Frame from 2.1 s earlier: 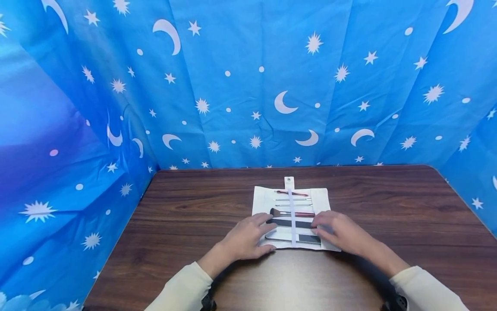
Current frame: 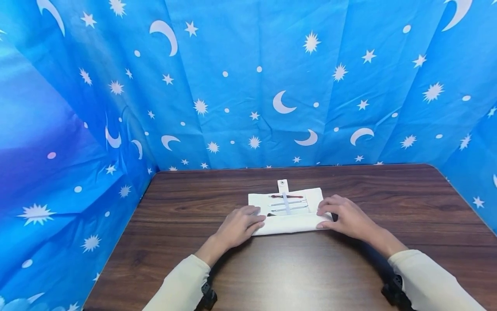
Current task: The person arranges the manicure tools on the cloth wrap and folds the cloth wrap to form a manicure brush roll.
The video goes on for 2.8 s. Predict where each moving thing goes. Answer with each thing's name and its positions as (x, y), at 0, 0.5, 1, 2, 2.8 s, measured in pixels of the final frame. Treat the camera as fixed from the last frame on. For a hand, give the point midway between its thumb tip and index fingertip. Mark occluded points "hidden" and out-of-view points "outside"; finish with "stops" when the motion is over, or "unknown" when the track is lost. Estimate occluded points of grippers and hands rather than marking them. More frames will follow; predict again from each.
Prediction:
left hand: (268, 220) (262, 226) (259, 217) (273, 211) (279, 210)
right hand: (319, 221) (324, 220) (327, 214) (320, 199) (288, 191)

